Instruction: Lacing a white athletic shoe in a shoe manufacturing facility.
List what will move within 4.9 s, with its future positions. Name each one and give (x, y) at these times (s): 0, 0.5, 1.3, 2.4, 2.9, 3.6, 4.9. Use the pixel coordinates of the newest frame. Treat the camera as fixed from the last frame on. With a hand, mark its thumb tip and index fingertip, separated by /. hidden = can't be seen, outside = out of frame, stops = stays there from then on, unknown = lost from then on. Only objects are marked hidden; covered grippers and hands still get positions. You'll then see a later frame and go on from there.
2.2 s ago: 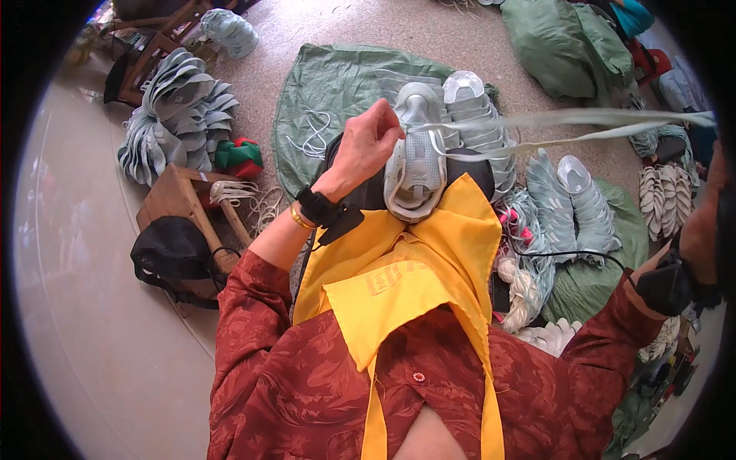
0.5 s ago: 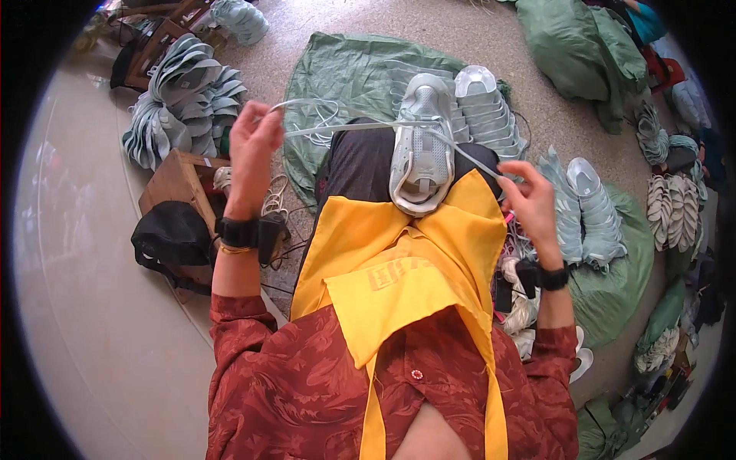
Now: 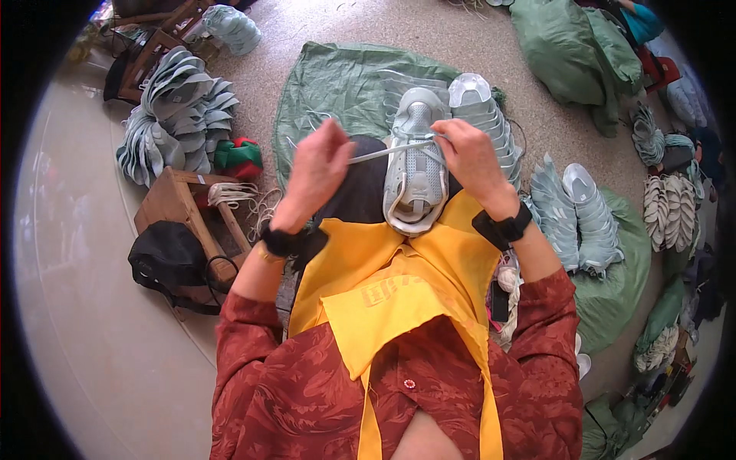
left hand: (348, 144)/(339, 142) (401, 136)/(394, 128) (401, 131)/(398, 130) (396, 130)/(391, 129) (403, 136)/(398, 139) (395, 134)/(391, 132) (395, 134)/(392, 131)
right hand: (439, 136)/(438, 130) (434, 134)/(435, 132) (442, 138)/(447, 134) (435, 135)/(439, 131) (436, 137)/(440, 132) (438, 138)/(443, 135) (446, 157)/(449, 154)

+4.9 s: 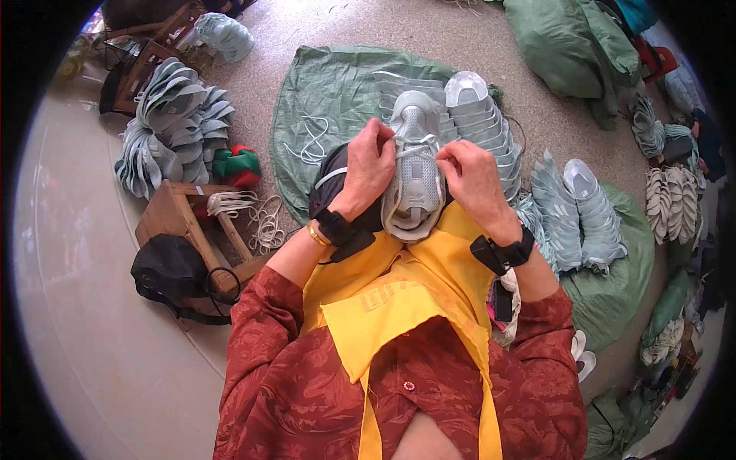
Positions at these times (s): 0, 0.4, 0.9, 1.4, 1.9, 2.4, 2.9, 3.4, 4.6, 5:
left hand: (390, 139)/(388, 136) (401, 147)/(395, 143) (405, 157)/(393, 156) (380, 169)/(372, 162) (383, 152)/(376, 152) (387, 137)/(381, 137) (405, 169)/(389, 158) (403, 162)/(399, 149) (237, 175)/(233, 177) (147, 182)/(147, 182)
right hand: (443, 160)/(446, 158) (476, 173)/(479, 171) (436, 160)/(444, 156) (434, 163)/(441, 158) (428, 162)/(433, 155) (424, 148)/(427, 148) (434, 156)/(437, 155) (436, 160)/(441, 160) (574, 219)/(574, 215) (598, 235)/(598, 231)

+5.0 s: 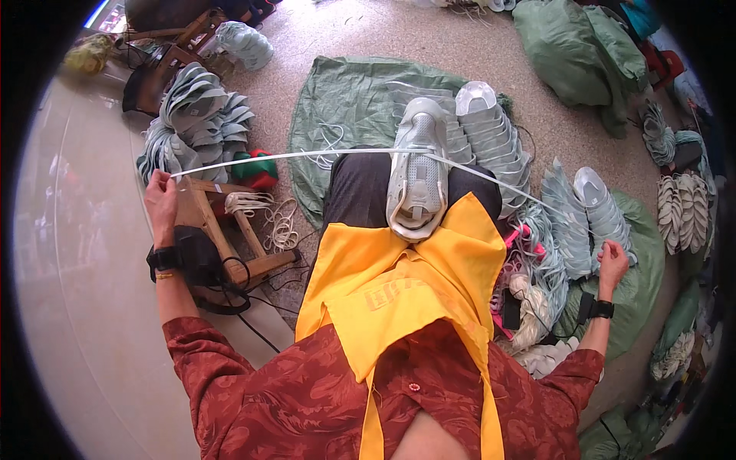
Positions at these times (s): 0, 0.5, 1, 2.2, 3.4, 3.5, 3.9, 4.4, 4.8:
left hand: (169, 176)/(169, 176) (149, 178)/(148, 179) (135, 125)/(133, 128) (390, 171)/(381, 171) (403, 154)/(388, 158) (401, 154)/(387, 156) (400, 155)/(387, 155) (404, 155)/(395, 152) (406, 168)/(401, 152)
right hand: (607, 243)/(606, 239) (609, 251)/(609, 246) (617, 208)/(613, 208) (453, 153)/(451, 148) (444, 158)/(446, 156) (445, 158)/(446, 156) (442, 158)/(450, 154) (444, 168)/(446, 159) (448, 167)/(443, 157)

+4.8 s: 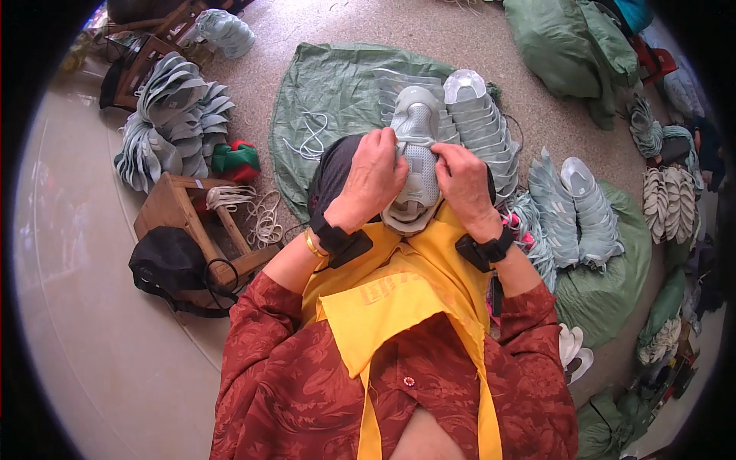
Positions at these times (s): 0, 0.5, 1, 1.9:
pale flat shoelace: (414, 140) (411, 139) (399, 143) (439, 140)
right hand: (441, 158)/(437, 148) (422, 162)/(426, 160) (404, 152)/(404, 146) (508, 130)/(501, 140)

